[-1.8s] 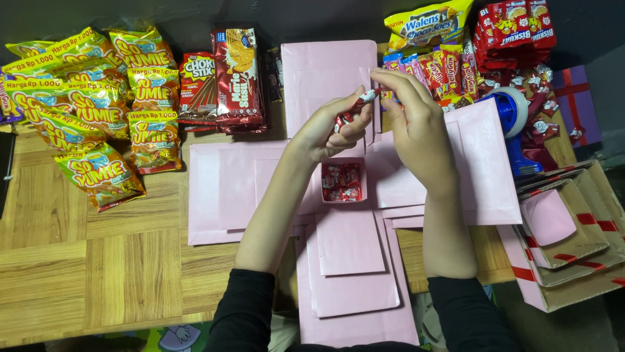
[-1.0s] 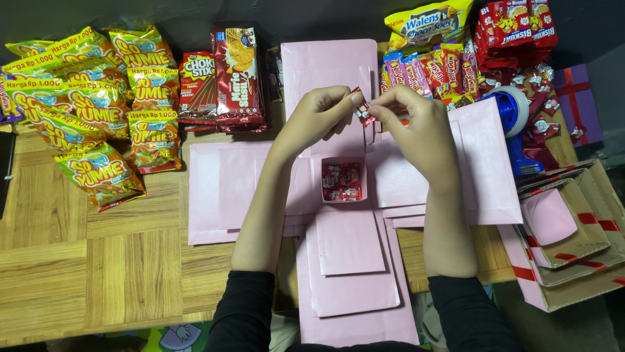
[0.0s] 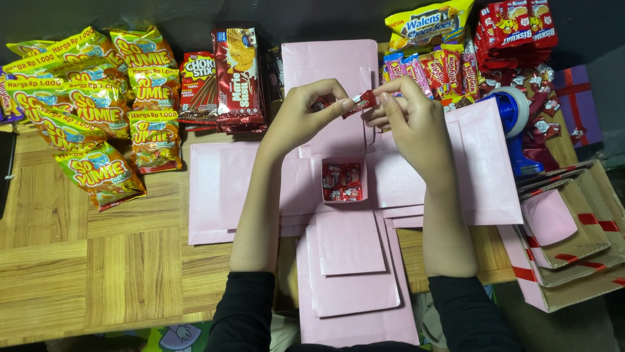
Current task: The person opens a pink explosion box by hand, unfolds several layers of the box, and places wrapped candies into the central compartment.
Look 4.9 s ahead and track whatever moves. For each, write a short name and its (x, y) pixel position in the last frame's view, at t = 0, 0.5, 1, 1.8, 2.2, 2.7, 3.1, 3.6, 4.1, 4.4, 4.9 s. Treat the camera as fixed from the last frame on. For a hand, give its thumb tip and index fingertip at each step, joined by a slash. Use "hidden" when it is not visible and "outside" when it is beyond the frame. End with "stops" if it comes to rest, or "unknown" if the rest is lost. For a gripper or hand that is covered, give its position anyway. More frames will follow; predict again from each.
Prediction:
red wrapped candy: (358, 103) (356, 115) (360, 119) hidden hidden hidden hidden hidden hidden hidden hidden
red wrapped candy: hidden hidden hidden hidden hidden (345, 124) (352, 117) (350, 117) (359, 108) (356, 117) (357, 128)
red wrapped candy: (322, 102) (323, 112) (327, 113) hidden hidden (336, 131) hidden hidden hidden hidden hidden
left hand: (354, 102)/(351, 107) (351, 115)/(346, 121) (358, 114)/(356, 120) (328, 76)/(342, 91) (330, 78)/(348, 91) (345, 86)/(355, 89) (354, 100)/(358, 100) (350, 99)/(345, 104) (359, 121)/(356, 104) (351, 123)/(349, 118) (352, 130)/(352, 126)
right hand: (385, 94)/(375, 96) (367, 119)/(353, 105) (360, 127)/(357, 112) (352, 179)/(356, 183) (349, 170)/(354, 176) (356, 129)/(355, 121) (368, 118)/(369, 117) (363, 130)/(365, 128) (360, 119)/(359, 92) (365, 125)/(361, 99) (357, 137)/(355, 126)

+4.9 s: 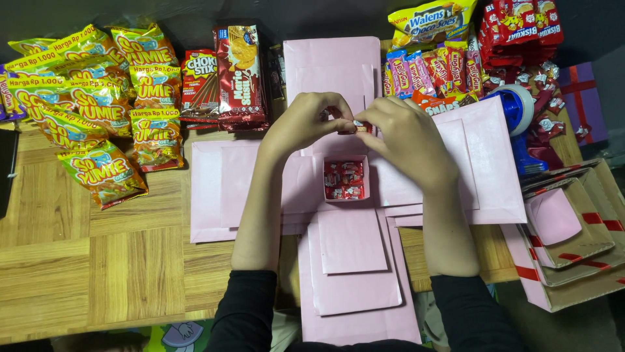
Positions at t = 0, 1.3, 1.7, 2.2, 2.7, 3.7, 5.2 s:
red wrapped candy: hidden (340, 123) (347, 124) (350, 101) (344, 114) (341, 170) hidden
left hand: (354, 127)/(355, 123) (342, 134)/(337, 106) (349, 135)/(347, 113) (341, 97)/(339, 84) (338, 121)/(339, 88) (327, 102)/(322, 86) (464, 80)/(465, 71)
right hand: (359, 134)/(358, 122) (355, 129)/(352, 122) (355, 122)/(358, 126) (364, 106)/(368, 108) (357, 120)/(346, 97) (345, 170)/(339, 168) (536, 74)/(522, 61)

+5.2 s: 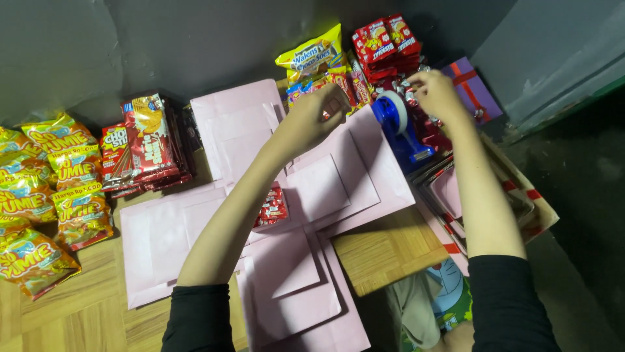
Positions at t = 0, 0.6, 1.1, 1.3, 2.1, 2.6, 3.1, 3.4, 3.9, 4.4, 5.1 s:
handful of red wrapped candies: hidden hidden (401, 88) (408, 84) (422, 67) (324, 113) (275, 146) (276, 144) (278, 147) (253, 143) (254, 143)
red wrapped candy: hidden hidden hidden hidden hidden hidden hidden (280, 131) (288, 117) (294, 202) hidden
left hand: (345, 116)/(345, 108) (332, 108)/(333, 103) (328, 110)/(331, 104) (325, 110)/(328, 106) (300, 123)/(304, 126) (275, 118)/(298, 120) (266, 134)/(278, 131) (263, 135)/(279, 123) (265, 132)/(282, 120) (237, 131)/(251, 118) (239, 131)/(251, 119)
right hand: (419, 92)/(405, 84) (390, 96)/(392, 76) (397, 98)/(392, 86) (411, 94)/(402, 78) (412, 77)/(415, 69) (323, 120)/(310, 111) (279, 151)/(257, 127) (280, 133)/(270, 116) (284, 119)/(278, 108) (294, 194)/(287, 199) (299, 198)/(289, 209)

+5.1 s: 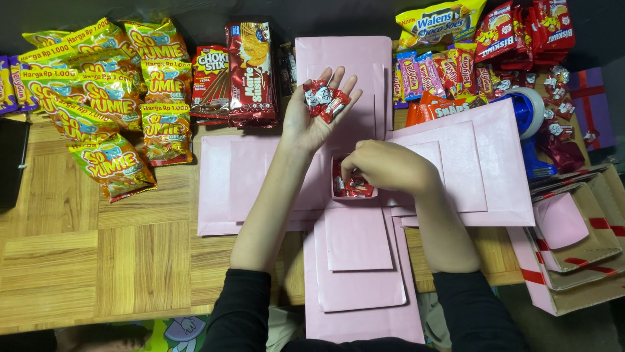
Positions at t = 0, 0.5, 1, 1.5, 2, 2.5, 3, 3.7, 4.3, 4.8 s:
handful of red wrapped candies: (325, 100) (339, 109) (337, 105) (330, 102) (330, 101) (330, 101) (336, 104) (343, 110) (334, 105) (331, 103)
red wrapped candy: hidden (348, 126) (360, 123) (368, 143) (357, 162) (359, 178) hidden hidden hidden hidden
left hand: (314, 82)/(331, 71) (335, 94)/(354, 86) (330, 89)/(349, 80) (323, 87)/(341, 78) (322, 86)/(339, 77) (322, 86)/(339, 77) (330, 88)/(347, 79) (346, 83)/(369, 81) (330, 84)/(354, 70) (329, 86)/(353, 74)
right hand: (362, 174)/(347, 182) (356, 135)/(346, 120) (370, 130)/(363, 121) (362, 153)/(362, 140) (366, 156)/(354, 155) (366, 166)/(357, 166) (373, 119)/(358, 115) (352, 125)/(345, 102) (372, 117)/(354, 114) (340, 132)/(339, 115)

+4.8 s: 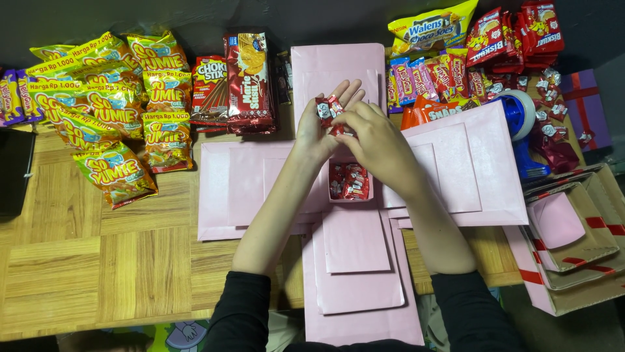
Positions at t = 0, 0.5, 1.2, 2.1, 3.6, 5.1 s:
red wrapped candy: (337, 130) (350, 158) (351, 185) hidden hidden hidden
red wrapped candy: hidden hidden hidden (330, 108) (349, 110) (343, 187)
red wrapped candy: hidden hidden hidden (314, 106) (334, 109) (314, 103)
left hand: (325, 94)/(348, 81) (320, 93)/(341, 78) (315, 91)/(337, 77) (314, 90)/(334, 75) (336, 84)/(366, 80) (314, 84)/(343, 73)
right hand: (336, 138)/(335, 122) (355, 156)/(345, 155) (360, 174)/(349, 176) (334, 167)/(344, 159) (353, 123)/(353, 99) (340, 192)/(347, 190)

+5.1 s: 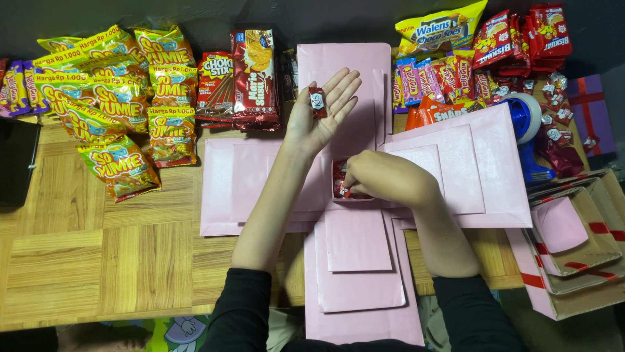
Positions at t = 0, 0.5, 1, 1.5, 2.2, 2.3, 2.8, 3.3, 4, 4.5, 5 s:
red wrapped candy: (317, 102) (316, 102) (317, 101) (320, 101) (360, 116) (359, 119) (369, 111) (359, 149) hidden hidden (353, 169)
left hand: (318, 82)/(347, 72) (317, 81)/(347, 71) (316, 81)/(346, 69) (321, 81)/(350, 70) (361, 96)/(374, 98) (359, 87)/(377, 93) (365, 105)/(362, 88) (353, 145)/(362, 125) (362, 159)/(366, 141) (354, 158)/(360, 144) (347, 177)/(356, 175)
right hand: (342, 191)/(348, 189) (343, 186)/(351, 179) (359, 181)/(364, 180) (362, 185)/(357, 188) (367, 122)/(364, 103) (362, 127)/(360, 109) (373, 117)/(377, 116) (406, 108)/(404, 98) (404, 113)/(400, 105) (397, 122)/(392, 113) (393, 126)/(389, 116)

